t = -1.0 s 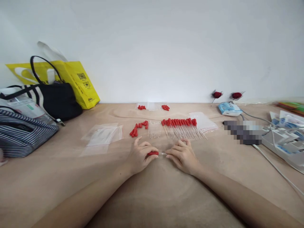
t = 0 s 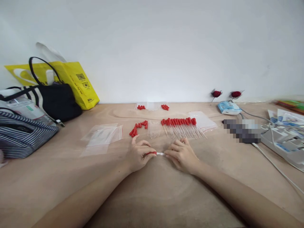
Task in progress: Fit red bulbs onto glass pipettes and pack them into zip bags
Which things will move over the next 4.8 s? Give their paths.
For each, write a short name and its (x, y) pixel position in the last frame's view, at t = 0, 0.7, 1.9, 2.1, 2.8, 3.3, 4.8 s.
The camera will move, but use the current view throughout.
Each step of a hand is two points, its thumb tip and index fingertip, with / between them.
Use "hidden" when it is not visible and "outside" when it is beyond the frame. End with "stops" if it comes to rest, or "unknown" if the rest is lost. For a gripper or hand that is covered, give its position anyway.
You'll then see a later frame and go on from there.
red rubber bulb: (152, 153) (163, 123) stops
clear glass pipette: (163, 154) (166, 130) hidden hidden hidden hidden hidden
red rubber bulb: hidden hidden (136, 128) (148, 139) (155, 149) (155, 151) (155, 154)
clear glass pipette: hidden hidden (159, 129) (166, 133) (168, 148) (170, 147) (165, 154)
left hand: (156, 153)/(156, 155) (138, 137)/(135, 134) (134, 130)/(132, 133) (144, 140)/(143, 140) (149, 148)/(160, 153) (153, 149)/(155, 149) (157, 154)/(158, 155)
right hand: (167, 155)/(165, 155) (167, 129)/(168, 130) (162, 129)/(163, 131) (167, 134)/(170, 138) (174, 151)/(172, 145) (174, 146)/(173, 148) (173, 155)/(165, 154)

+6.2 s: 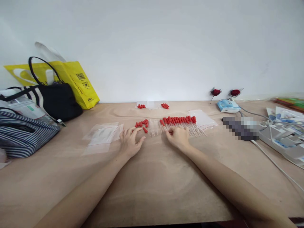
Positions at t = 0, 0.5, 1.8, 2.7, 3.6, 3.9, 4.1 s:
red rubber bulb: (145, 130) (144, 130) (153, 146) (155, 143) (157, 152) (158, 154) (158, 154)
clear glass pipette: hidden hidden (171, 144) (167, 144) (166, 152) (165, 154) (165, 154)
left hand: (144, 137)/(142, 130) (146, 136)/(148, 130) (151, 148)/(155, 147) (156, 144)/(158, 143) (159, 152)/(160, 153) (160, 154)/(160, 156) (161, 155)/(161, 157)
right hand: (167, 132)/(169, 136) (164, 127)/(167, 129) (178, 147)/(180, 150) (169, 145)/(167, 146) (169, 153)/(166, 153) (167, 154)/(166, 156) (166, 154)/(165, 156)

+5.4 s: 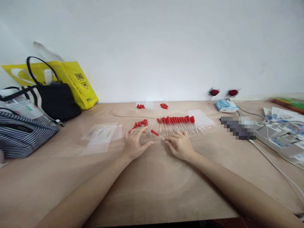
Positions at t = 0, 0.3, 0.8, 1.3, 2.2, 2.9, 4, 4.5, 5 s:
red rubber bulb: (155, 132) (160, 121) (159, 120) hidden hidden hidden hidden hidden hidden
clear glass pipette: (163, 139) (164, 128) hidden hidden hidden hidden hidden hidden hidden
red rubber bulb: (133, 132) (133, 132) (133, 132) (139, 135) (151, 143) (151, 144) (153, 149) (153, 150) (158, 130)
clear glass pipette: hidden hidden hidden (157, 129) (164, 145) (162, 146) (163, 150) (163, 150) (166, 137)
left hand: (152, 142)/(148, 129) (137, 133)/(135, 128) (136, 133)/(132, 133) (140, 135)/(137, 136) (152, 144)/(153, 145) (154, 144)/(154, 144) (157, 150)/(158, 150) (156, 151)/(158, 152) (149, 139)/(147, 130)
right hand: (167, 142)/(164, 140) (167, 130)/(166, 129) (162, 129)/(163, 130) (162, 133)/(163, 136) (170, 145)/(170, 146) (166, 150)/(163, 149) (166, 149)/(164, 152) (165, 151)/(163, 151) (167, 138)/(166, 140)

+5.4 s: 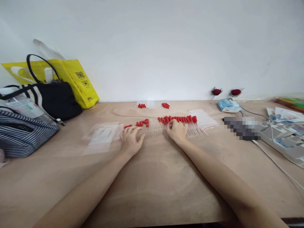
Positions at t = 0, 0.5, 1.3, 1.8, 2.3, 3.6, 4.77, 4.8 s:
red rubber bulb: (127, 127) (128, 127) (143, 136) (157, 146) (157, 144) (157, 152) (163, 121) (163, 120)
clear glass pipette: hidden hidden (156, 128) (172, 139) (167, 145) (166, 152) (167, 127) (166, 126)
left hand: (143, 135)/(142, 130) (130, 128)/(128, 125) (144, 137)/(144, 136) (158, 147)/(158, 147) (158, 145)/(160, 144) (161, 153)/(161, 155) (148, 138)/(147, 132) (148, 138)/(147, 132)
right hand: (170, 126)/(170, 125) (159, 126)/(161, 128) (156, 126)/(159, 127) (177, 142)/(174, 142) (173, 150)/(167, 147) (169, 152)/(167, 155) (167, 129)/(167, 127) (166, 128)/(166, 126)

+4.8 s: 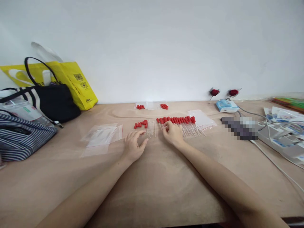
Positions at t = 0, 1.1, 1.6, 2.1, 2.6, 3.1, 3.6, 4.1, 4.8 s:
red rubber bulb: hidden hidden hidden (142, 127) (141, 132) (139, 130) (150, 152) (152, 147) (150, 147)
clear glass pipette: hidden (155, 129) (162, 138) (168, 146) (165, 149) (167, 150) (165, 152) (164, 146) (161, 150)
left hand: (146, 139)/(145, 133) (147, 121)/(149, 119) (152, 125)/(152, 124) (145, 128)/(143, 124) (146, 134)/(144, 127) (143, 132)/(140, 129) (149, 151)/(152, 151) (154, 148)/(156, 148) (153, 148)/(154, 149)
right hand: (165, 129)/(165, 127) (157, 130)/(160, 132) (165, 140)/(169, 144) (173, 150)/(176, 153) (170, 150)/(173, 152) (173, 146)/(174, 150) (169, 153)/(172, 153) (169, 148)/(166, 148) (165, 153)/(160, 153)

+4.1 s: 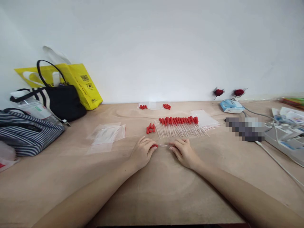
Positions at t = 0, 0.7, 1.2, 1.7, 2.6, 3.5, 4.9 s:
red rubber bulb: (154, 146) (152, 146) (154, 151) (156, 153) (162, 123) (160, 120) (160, 120)
clear glass pipette: (166, 146) (162, 149) (164, 151) (164, 152) (168, 131) hidden hidden
red rubber bulb: hidden hidden hidden hidden hidden (152, 128) (155, 145)
clear glass pipette: hidden hidden hidden hidden hidden (161, 129) (166, 142)
left hand: (156, 147)/(158, 147) (155, 147)/(156, 148) (158, 152)/(158, 153) (158, 153)/(160, 154) (148, 138)/(146, 130) (155, 130)/(156, 125) (152, 147)/(154, 145)
right hand: (171, 147)/(168, 147) (166, 153)/(162, 152) (167, 151)/(165, 153) (166, 151)/(164, 155) (169, 133)/(168, 136) (163, 130)/(164, 132) (166, 146)/(170, 146)

